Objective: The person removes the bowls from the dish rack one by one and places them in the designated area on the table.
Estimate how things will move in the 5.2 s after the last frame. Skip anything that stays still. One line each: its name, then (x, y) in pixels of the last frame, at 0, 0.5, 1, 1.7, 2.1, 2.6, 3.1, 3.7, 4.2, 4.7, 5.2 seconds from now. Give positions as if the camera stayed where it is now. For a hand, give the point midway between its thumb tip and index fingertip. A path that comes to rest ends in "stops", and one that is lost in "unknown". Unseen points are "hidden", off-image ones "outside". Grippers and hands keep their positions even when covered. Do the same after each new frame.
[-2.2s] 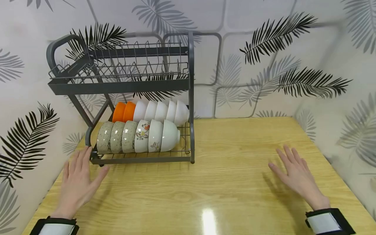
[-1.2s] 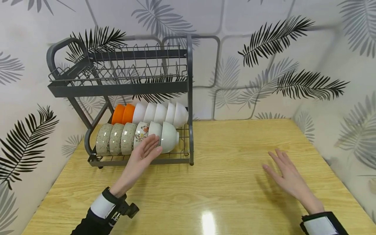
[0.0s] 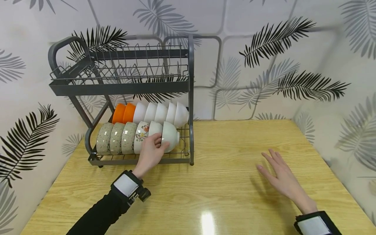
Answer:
white bowl with dark rim: (170, 136) (171, 137) (171, 137) (177, 136) (185, 145) (200, 161) (206, 169) (208, 171) (210, 173) (212, 173) (224, 168)
left hand: (170, 136) (170, 137) (170, 138) (173, 141) (182, 151) (194, 169) (198, 177) (200, 179) stops
right hand: (255, 156) (255, 156) (255, 156) (250, 154) (240, 153) (224, 158) (215, 172) (215, 183) (215, 185) (218, 184) (229, 179)

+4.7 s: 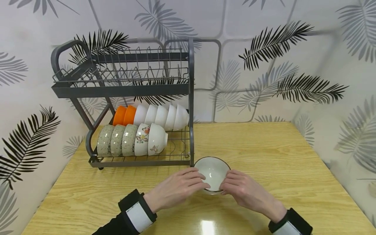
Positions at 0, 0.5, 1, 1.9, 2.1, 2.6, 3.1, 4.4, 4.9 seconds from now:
white bowl with dark rim: (212, 174) (222, 170) (231, 163) (231, 142) stops
left hand: (201, 181) (201, 180) (199, 180) (187, 165) (184, 162) (180, 155) (168, 145) (158, 134) (159, 133)
right hand: (219, 186) (229, 181) (236, 173) (233, 151) (233, 150) (232, 150) (234, 153) (236, 156) (235, 156)

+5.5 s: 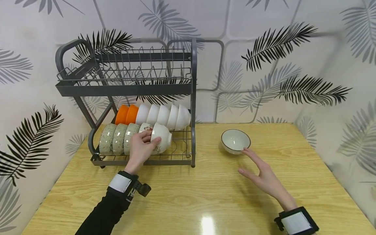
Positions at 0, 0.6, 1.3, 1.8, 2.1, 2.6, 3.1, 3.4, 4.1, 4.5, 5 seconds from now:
white bowl with small flower print: (162, 138) (168, 142) (192, 150) (199, 156) (201, 155) (219, 142) (234, 137) (237, 135) (239, 137) stops
left hand: (161, 133) (166, 141) (188, 152) (199, 164) (199, 164) (198, 152) (193, 150) stops
right hand: (237, 157) (234, 156) (216, 149) (207, 166) (208, 169) (219, 156) (230, 149) (232, 147) (233, 145) (232, 147) (232, 149)

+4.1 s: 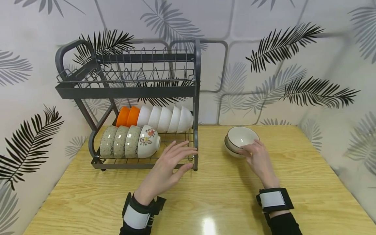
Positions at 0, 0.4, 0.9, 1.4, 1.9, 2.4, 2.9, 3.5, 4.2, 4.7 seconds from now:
white bowl with orange flower print: (149, 141) (149, 141) (149, 141) (149, 141) (149, 141) (151, 140) (151, 140) (152, 141) (159, 140) (160, 141)
left hand: (196, 155) (195, 155) (195, 155) (179, 142) (159, 137) (155, 137) (152, 137) (150, 139) (159, 142) (159, 140)

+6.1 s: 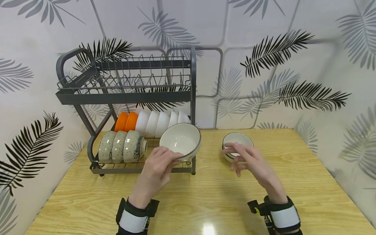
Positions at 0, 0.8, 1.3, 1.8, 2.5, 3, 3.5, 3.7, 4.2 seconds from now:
white bowl with orange flower print: (180, 142) (210, 161) (213, 162) (229, 151) (242, 144) (243, 141) (242, 142) stops
left hand: (182, 156) (206, 176) (208, 175) (206, 166) stops
right hand: (225, 143) (216, 154) (219, 155) (236, 149) (249, 146) (249, 145) (246, 146) stops

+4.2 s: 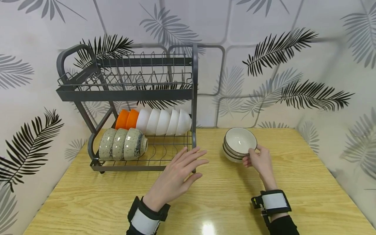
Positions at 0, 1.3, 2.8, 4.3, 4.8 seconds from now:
right hand: (246, 145) (262, 133) (247, 132) (239, 135) (242, 134)

